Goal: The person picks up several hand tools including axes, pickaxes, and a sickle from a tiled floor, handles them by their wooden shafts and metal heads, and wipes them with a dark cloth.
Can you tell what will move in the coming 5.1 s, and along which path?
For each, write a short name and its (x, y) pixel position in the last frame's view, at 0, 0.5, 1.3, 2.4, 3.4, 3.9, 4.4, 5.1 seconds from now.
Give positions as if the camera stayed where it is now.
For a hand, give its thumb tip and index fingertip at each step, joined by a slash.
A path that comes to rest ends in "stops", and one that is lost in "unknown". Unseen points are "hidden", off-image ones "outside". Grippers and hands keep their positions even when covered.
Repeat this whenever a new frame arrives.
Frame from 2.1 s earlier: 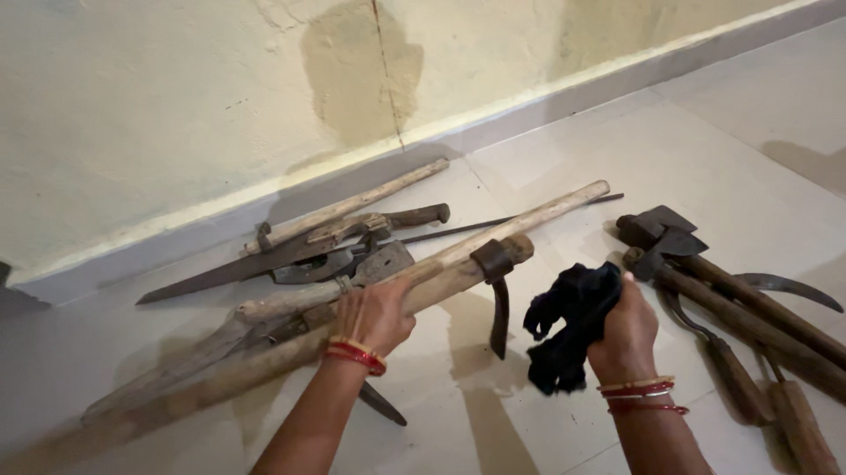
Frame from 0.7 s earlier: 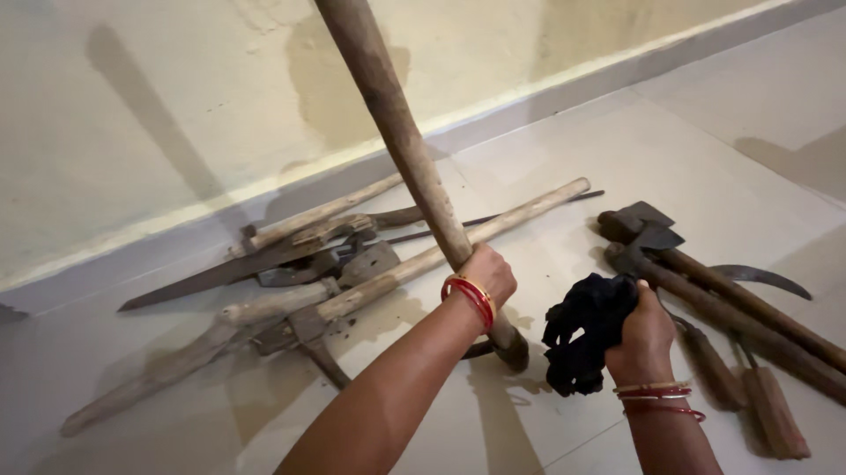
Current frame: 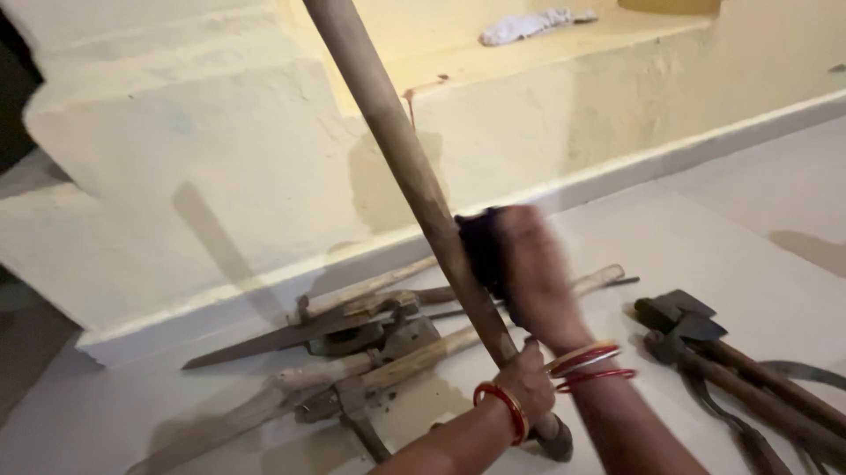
long-handled mattock with narrow curved blade: (434, 218) (431, 202) (465, 252) (473, 268) (484, 290) (497, 294) (467, 248) (444, 201)
dark cloth: (485, 253) (468, 289) (512, 354) (487, 369) (520, 411) (528, 405) (527, 404) (494, 289)
left hand: (526, 404)/(522, 398) (431, 337)/(433, 337) (461, 133)/(450, 154) (467, 156)/(460, 164) (458, 150)/(466, 185) (470, 154)/(477, 192) (459, 147)/(445, 144) (409, 60)/(420, 76)
right hand: (501, 225)/(499, 227) (431, 270)/(471, 245) (520, 318)/(516, 309) (476, 316)/(514, 276) (506, 369)/(536, 337) (505, 386)/(543, 358) (511, 374)/(535, 345) (460, 201)/(484, 179)

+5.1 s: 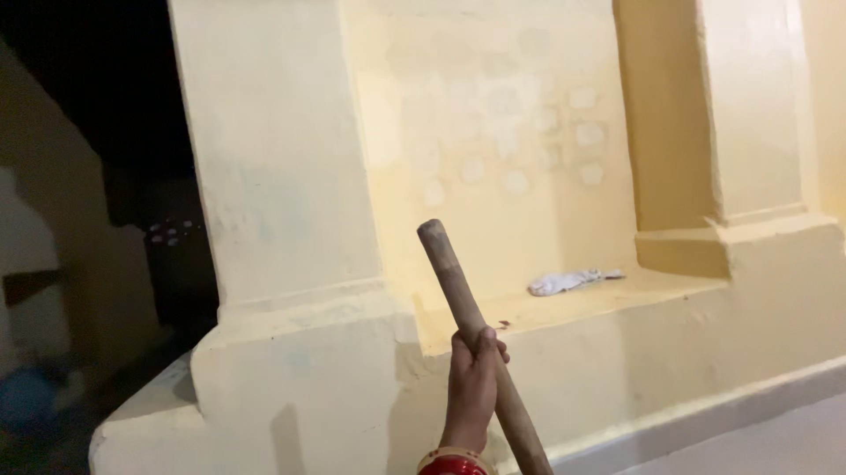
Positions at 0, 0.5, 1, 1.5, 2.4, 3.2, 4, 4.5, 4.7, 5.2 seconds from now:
long-handled mattock with narrow curved blade: (521, 435) (470, 317) (543, 459) (461, 284) (544, 465) outside (489, 382) (514, 442) (504, 421) (440, 248)
dark cloth: outside (519, 376) (487, 351) (506, 429) (446, 329) outside outside (551, 426) (572, 399) (463, 361)
left hand: (491, 338)/(496, 343) (497, 355)/(504, 352) (505, 374)/(508, 367) (528, 404)/(525, 391) (534, 417)/(524, 392) (449, 255)/(453, 270) (483, 305)/(471, 305) (487, 310)/(475, 312) (476, 298)/(476, 313) (482, 337)/(505, 358)
right hand: (530, 434)/(547, 414) (479, 280)/(515, 243) (435, 255)/(449, 276) (455, 347)/(486, 284) (433, 265)/(457, 252) (481, 419)/(506, 382) (475, 429)/(507, 381) (511, 403)/(544, 373) (530, 367)/(557, 341) (429, 292)/(457, 249)

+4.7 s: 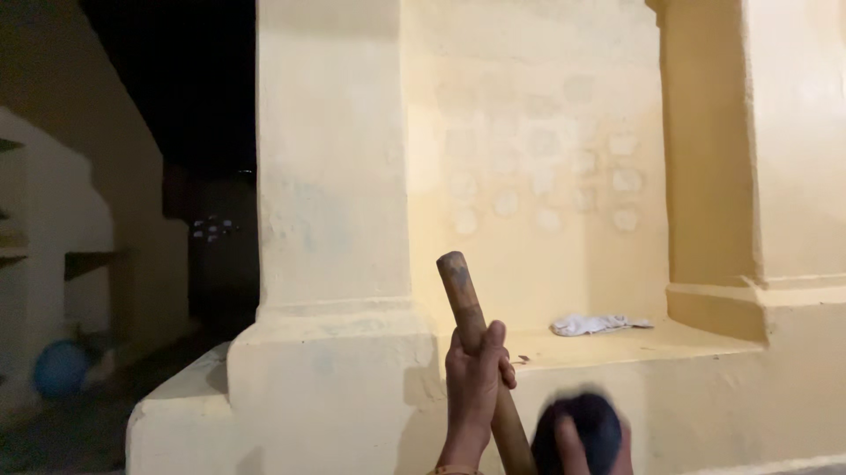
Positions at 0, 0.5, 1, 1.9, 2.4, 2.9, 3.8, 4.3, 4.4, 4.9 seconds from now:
long-handled mattock with narrow curved blade: (513, 446) (466, 273) (484, 345) outside outside outside outside outside stops
dark cloth: (582, 433) (478, 382) (507, 403) outside outside outside outside outside outside outside
left hand: (495, 324)/(495, 338) (498, 362)/(519, 386) (424, 343)/(437, 351) (528, 366)/(521, 370) (541, 423)/(551, 454) outside outside stops
right hand: (542, 396)/(571, 374) (452, 313)/(482, 275) (481, 403)/(513, 365) outside outside outside outside outside outside outside

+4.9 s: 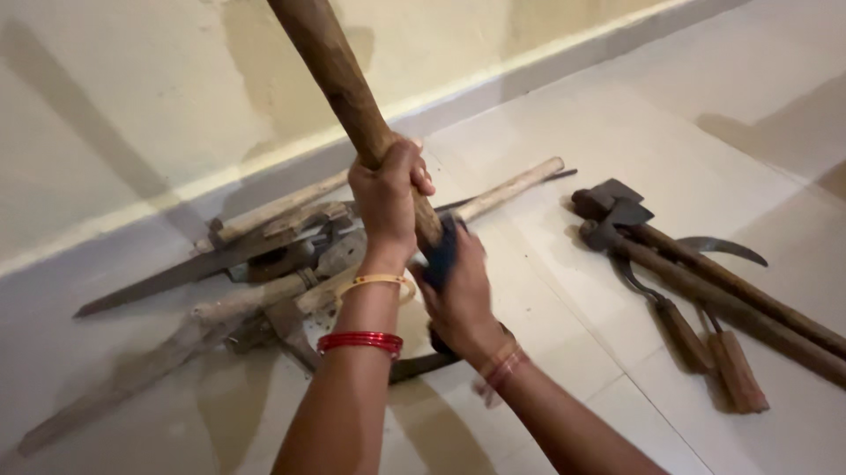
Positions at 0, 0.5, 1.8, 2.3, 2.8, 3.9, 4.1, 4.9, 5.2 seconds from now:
long-handled mattock with narrow curved blade: (420, 208) (421, 221) outside (385, 127) (389, 138) (396, 191) (336, 191) (316, 185) (303, 236)
dark cloth: (440, 264) (464, 336) (343, 194) (432, 280) (404, 251) (640, 295) (606, 310) (516, 357) (534, 358)
left hand: (413, 142)/(411, 156) (412, 143)/(411, 162) outside outside (400, 65)/(402, 90) (458, 229)/(453, 236) (414, 214)/(412, 229) (385, 206)/(392, 216) (372, 238)/(379, 250)
right hand: (418, 272)/(451, 224) (461, 327)/(486, 297) (311, 117)/(352, 40) (404, 234)/(440, 190) (376, 198)/(418, 144) (694, 253)/(653, 245) (647, 263)/(611, 261) (547, 290)/(534, 298) (553, 296)/(533, 304)

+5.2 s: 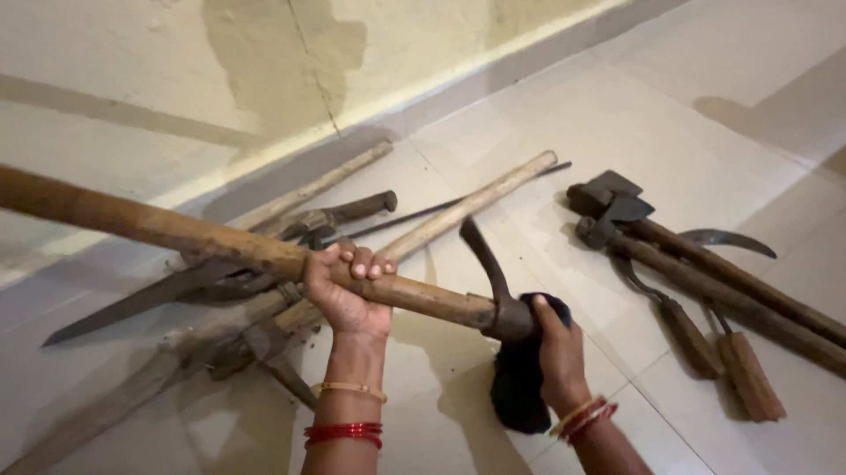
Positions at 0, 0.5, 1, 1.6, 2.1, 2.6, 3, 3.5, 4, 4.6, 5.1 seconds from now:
long-handled mattock with narrow curved blade: (251, 251) (266, 228) (351, 186) (396, 186) (400, 186) (412, 196) (425, 200) (402, 183) (394, 193) stops
dark cloth: (522, 369) (487, 388) (532, 305) (503, 295) (509, 284) (529, 301) (518, 310) (565, 292) (548, 353) (555, 334) (558, 339)
left hand: (332, 249)/(342, 261) (335, 230)/(343, 249) (398, 231)/(393, 242) (416, 232)/(409, 250) (421, 232)/(411, 251) (428, 233)/(420, 247) (437, 240)/(428, 251) (423, 223)/(416, 240) (418, 224)/(410, 245) (419, 223)/(411, 240) (419, 223)/(413, 239)
right hand: (541, 300)/(520, 309) (515, 337)/(510, 340) (519, 297)/(523, 287) (463, 333)/(463, 288) (484, 319)/(483, 284) (481, 331)/(472, 289) (472, 332)/(462, 299) (590, 280)/(585, 274) (523, 294)/(545, 276) (477, 283)/(481, 284) (478, 294)/(477, 294)

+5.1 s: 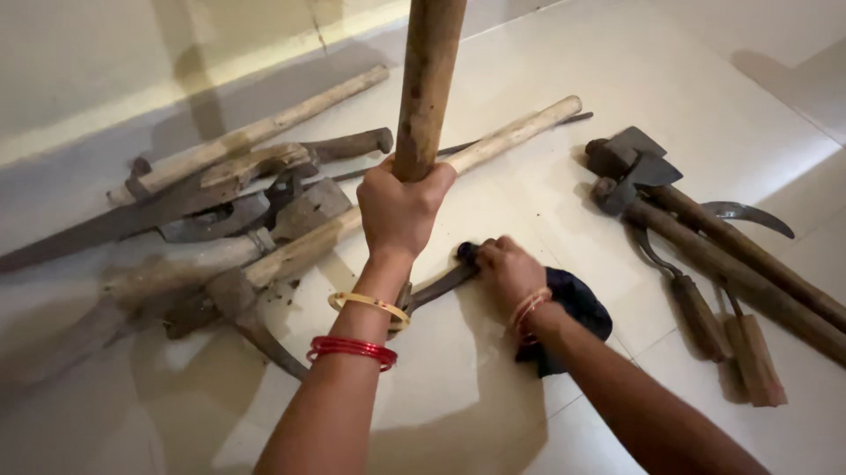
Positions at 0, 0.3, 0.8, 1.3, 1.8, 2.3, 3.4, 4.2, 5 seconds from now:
dark cloth: (568, 311) (564, 313) (551, 320) (557, 321) (548, 315) (550, 314) (533, 334) (555, 321) (550, 321)
right hand: (484, 256)/(483, 255) (484, 267)/(480, 264) (492, 244)/(494, 245) (551, 253)/(548, 266) (457, 269)/(451, 265) (463, 273)/(452, 263) (486, 244)/(479, 241) (475, 265)/(467, 262) (465, 277)/(454, 263)

